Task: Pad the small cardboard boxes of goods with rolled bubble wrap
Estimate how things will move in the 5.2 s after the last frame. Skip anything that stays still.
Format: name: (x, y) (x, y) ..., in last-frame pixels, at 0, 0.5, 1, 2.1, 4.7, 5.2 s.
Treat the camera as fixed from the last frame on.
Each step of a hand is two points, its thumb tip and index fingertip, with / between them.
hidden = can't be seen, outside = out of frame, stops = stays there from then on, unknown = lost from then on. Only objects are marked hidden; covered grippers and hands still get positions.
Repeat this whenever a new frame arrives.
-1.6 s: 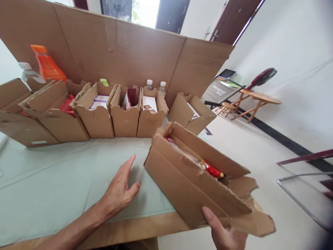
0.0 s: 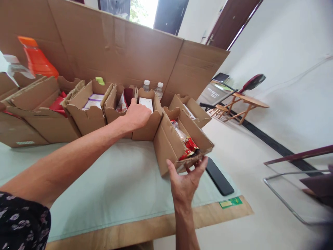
cardboard box with red and yellow snack packet: (180, 142) (172, 124) (166, 119) stops
cardboard box with white carton: (148, 117) (148, 117) (148, 117) (173, 184) (120, 137) (120, 137)
left hand: (144, 117)/(144, 119) (142, 143)/(149, 131) (113, 179)/(120, 169) (124, 192)/(122, 161) outside outside
right hand: (168, 159)/(206, 154) (166, 138)/(183, 128) (169, 136)/(175, 126) (181, 222)/(188, 199) unknown

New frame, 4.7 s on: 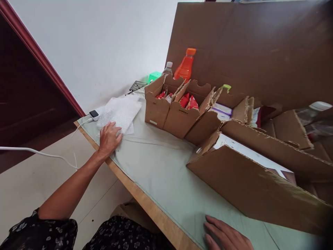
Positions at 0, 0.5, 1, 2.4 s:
bubble wrap sheet: (119, 117) (143, 140) outside (204, 230)
left hand: (120, 133)/(122, 130) (132, 157)/(127, 166) (171, 197)/(154, 207) outside/(189, 226)

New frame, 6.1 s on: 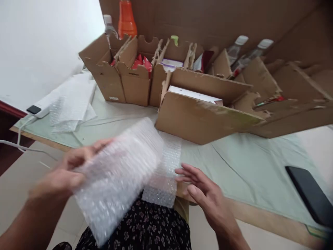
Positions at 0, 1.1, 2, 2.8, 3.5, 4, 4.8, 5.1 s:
bubble wrap sheet: (166, 170) (163, 172) (166, 167) (168, 163) (167, 155) (164, 165) outside (260, 100)
bubble wrap sheet: (119, 177) (163, 171) (166, 167) (168, 163) (167, 155) (164, 165) outside (260, 100)
left hand: (93, 159)/(91, 168) (150, 192)/(148, 199) (152, 183)/(157, 173) (151, 186)/(165, 176) (157, 158)/(158, 151) (167, 173)/(167, 160) (171, 167)/(176, 147) (172, 166)/(181, 159)
right hand: (193, 182)/(182, 165) (174, 206)/(173, 185) (177, 186)/(173, 175) (168, 191)/(162, 180) (171, 173)/(165, 163) (173, 171)/(166, 165) outside (270, 96)/(278, 97)

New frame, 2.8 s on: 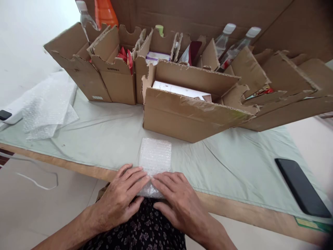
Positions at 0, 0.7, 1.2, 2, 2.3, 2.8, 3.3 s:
bubble wrap sheet: (155, 165) (153, 156) (149, 169) outside (245, 91) (224, 102) (224, 106)
bubble wrap sheet: (155, 165) (153, 157) (149, 169) outside (245, 91) (224, 101) (224, 106)
left hand: (138, 192)/(152, 179) (143, 160)/(145, 152) (151, 177)/(154, 162) (158, 169)/(162, 148) (159, 167)/(168, 160) (159, 168)/(168, 162) (150, 158)/(154, 146)
right hand: (156, 195)/(149, 184) (158, 175)/(152, 165) (158, 175)/(151, 168) outside (255, 87)/(263, 88) (224, 97)/(224, 103) (284, 86)/(264, 95)

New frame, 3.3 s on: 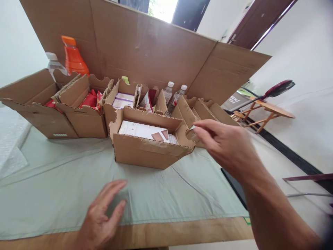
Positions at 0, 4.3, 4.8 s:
cardboard box with white carton: (150, 141) (177, 190) (178, 168)
left hand: (120, 197)/(124, 182) (138, 185)/(139, 166) unknown

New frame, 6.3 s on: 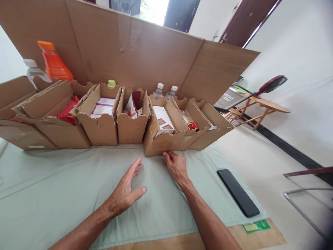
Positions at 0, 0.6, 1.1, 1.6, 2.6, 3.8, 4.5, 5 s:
cardboard box with white carton: (163, 128) (157, 120) stops
cardboard box with maroon and white pouch: (132, 117) (132, 117) (128, 127) (153, 204) (142, 154) (101, 155) stops
bubble wrap sheet: hidden hidden outside outside outside outside outside (36, 218)
left hand: (144, 185)/(140, 159) (142, 180)/(139, 160) (113, 155)/(113, 150) (98, 190)/(100, 176) (105, 176)/(108, 165) outside outside outside
right hand: (164, 153)/(163, 162) (149, 149)/(146, 140) (137, 141)/(134, 140) (224, 247)/(234, 209) (158, 180)/(161, 174) outside outside (64, 211)/(53, 224)

